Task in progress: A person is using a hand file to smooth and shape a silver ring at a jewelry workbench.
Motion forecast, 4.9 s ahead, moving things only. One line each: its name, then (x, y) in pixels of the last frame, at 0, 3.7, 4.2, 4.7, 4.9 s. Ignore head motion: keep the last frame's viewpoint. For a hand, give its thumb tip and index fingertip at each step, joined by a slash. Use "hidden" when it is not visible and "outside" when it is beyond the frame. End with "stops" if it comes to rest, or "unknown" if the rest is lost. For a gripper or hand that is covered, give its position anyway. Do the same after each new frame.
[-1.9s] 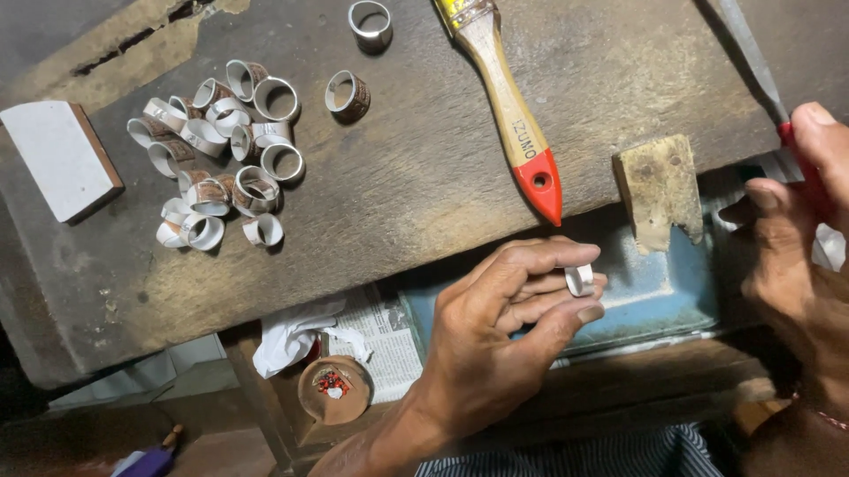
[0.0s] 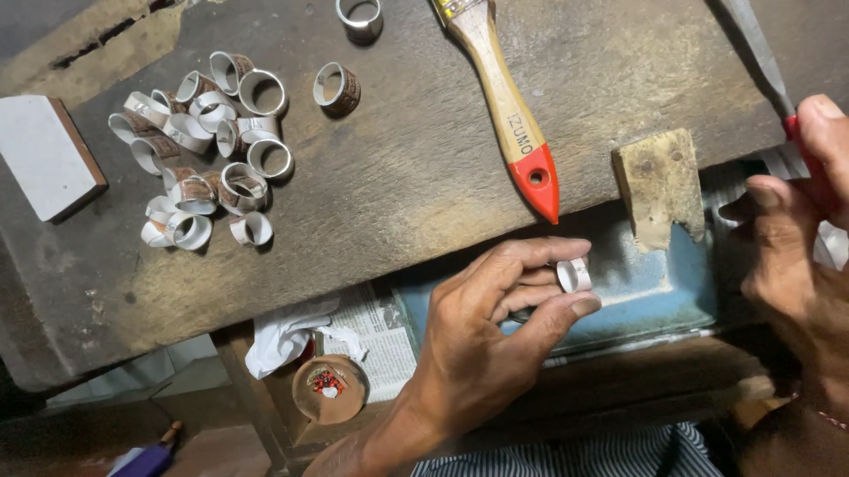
silver ring: (573, 276) (574, 302) (586, 289) (585, 295) hidden
left hand: (592, 306)/(581, 255) (607, 350)/(582, 284) (589, 313)/(591, 273) (586, 315)/(600, 281) (582, 305)/(598, 280)

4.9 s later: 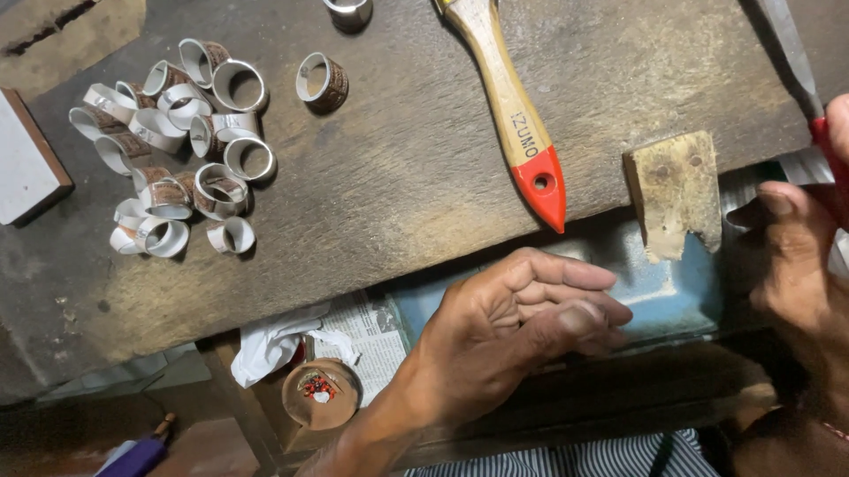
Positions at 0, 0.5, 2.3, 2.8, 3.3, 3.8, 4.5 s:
silver ring: hidden hidden (563, 329) (583, 300) (643, 291) (661, 292) (662, 292)
metal hand file with red handle: (805, 87) (812, 88) (788, 129) (789, 200) (698, 257) (686, 272) (678, 272)
left hand: (591, 318)/(606, 289) (562, 278)/(597, 271) (610, 366)/(622, 323) (598, 330)/(592, 280) (656, 325)/(643, 275) (677, 313)/(652, 280) (681, 311)/(661, 291)
right hand: (780, 197)/(843, 119) (780, 200)/(838, 127) outside/(834, 178) (792, 296)/(785, 231) (733, 303)/(727, 260) (730, 305)/(710, 267) (732, 310)/(711, 283)

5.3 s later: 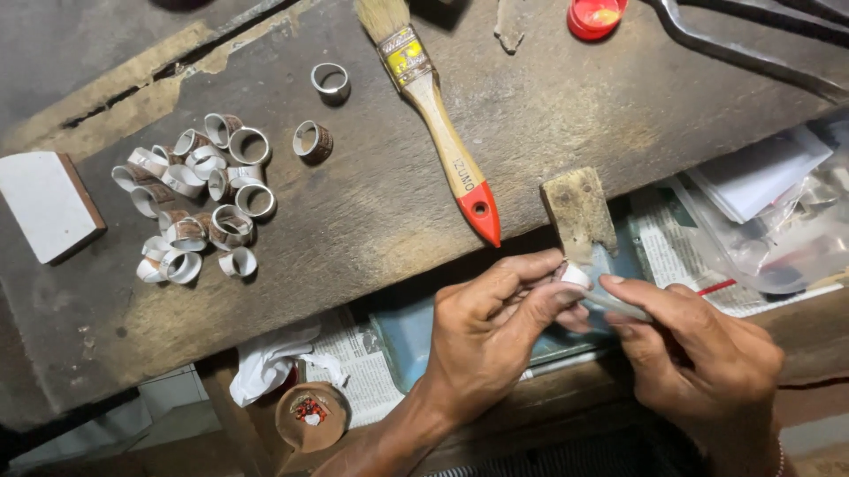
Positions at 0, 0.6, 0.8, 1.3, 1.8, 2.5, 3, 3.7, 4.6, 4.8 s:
silver ring: (574, 278) (590, 292) (595, 294) (591, 294) (544, 301) (503, 292) (513, 290) (512, 293) (450, 243) (515, 258)
metal hand file with red handle: (613, 305) (621, 319) (622, 319) (614, 321) (619, 254) (606, 261) (605, 263) (609, 271) (603, 273) (610, 266)
left hand: (570, 297)/(572, 260) (579, 307)/(588, 291) (593, 328)/(599, 286) (589, 326)/(595, 275) (555, 330)/(549, 275) (517, 320)/(495, 271) (524, 321)/(508, 268) (535, 307)/(504, 271) (470, 268)/(439, 230) (532, 279)/(508, 237)
right hand: (625, 310)/(622, 284) (628, 307)/(618, 305) (627, 308)/(618, 307) (628, 312)/(615, 306) (637, 293)/(630, 259) (624, 300)/(616, 265) (620, 304)/(614, 266) (623, 299)/(612, 269) (623, 303)/(608, 269) (639, 301)/(631, 263)

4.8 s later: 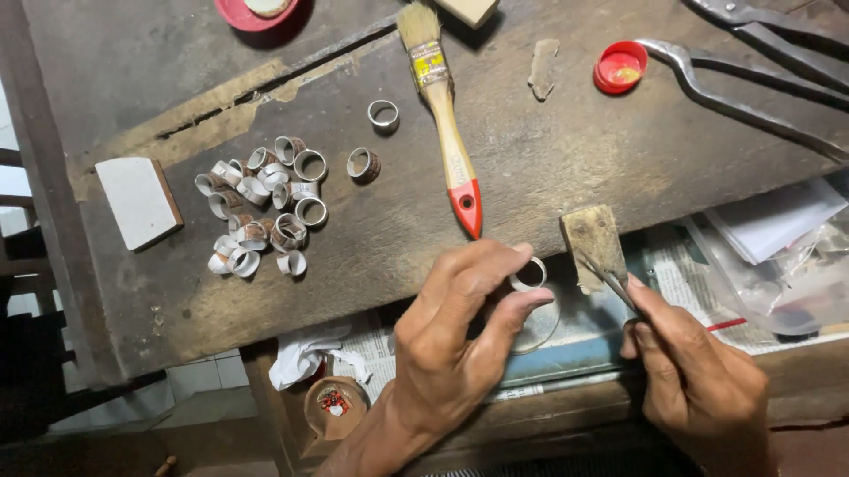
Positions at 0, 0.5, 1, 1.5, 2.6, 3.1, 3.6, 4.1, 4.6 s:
silver ring: (528, 274) (435, 253) (439, 260) (431, 263) (445, 266) stops
metal hand file with red handle: (618, 289) (620, 292) (628, 297) (544, 290) (504, 287) (506, 290) (501, 277) (503, 276) (506, 284)
left hand: (542, 293)/(523, 256) (451, 273)/(429, 236) (454, 276)/(430, 231) (441, 275)/(422, 236) (457, 276)/(434, 247) (456, 271)/(428, 255) (449, 272)/(429, 256) (453, 273)/(433, 248) (452, 273)/(436, 247)
right hand: (643, 324)/(637, 288) (649, 318)/(633, 289) (638, 339)/(639, 289) (571, 317)/(566, 296) (560, 338)/(519, 303) (564, 336)/(516, 304) (573, 324)/(516, 290) (578, 321)/(517, 287) (564, 341)/(515, 294)

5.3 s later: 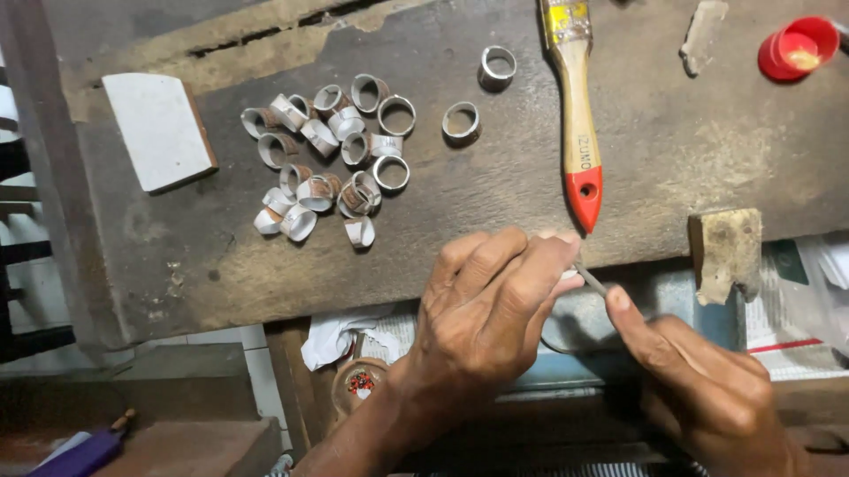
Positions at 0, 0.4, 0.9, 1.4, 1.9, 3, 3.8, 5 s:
metal hand file with red handle: (596, 285) (596, 277) (599, 280) (624, 286) (595, 276) (596, 269) (603, 275) (597, 269)
left hand: (578, 271)/(568, 242) (579, 277)/(571, 249) (577, 273)/(573, 247) (579, 278)/(569, 242) (576, 271)/(570, 243) (573, 272)/(577, 239) (565, 268)/(577, 236) (554, 271)/(574, 237)
right hand: (651, 350)/(617, 301) (655, 340)/(615, 296) (654, 347)/(620, 302) (664, 350)/(650, 302) (649, 347)/(618, 293) (651, 334)/(621, 283) (674, 328)/(633, 287) (638, 334)/(619, 280)

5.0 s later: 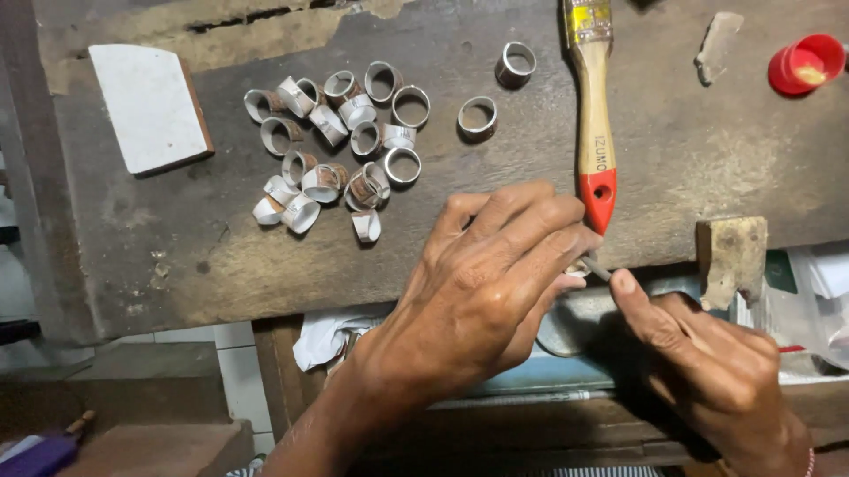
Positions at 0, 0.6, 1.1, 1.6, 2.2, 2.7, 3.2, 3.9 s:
right hand: (639, 336)/(622, 282) (644, 336)/(635, 288) (647, 327)/(639, 280) (647, 319)/(630, 278) (645, 330)/(627, 284) (649, 315)/(630, 274) (648, 320)/(634, 276) (653, 336)/(631, 292)

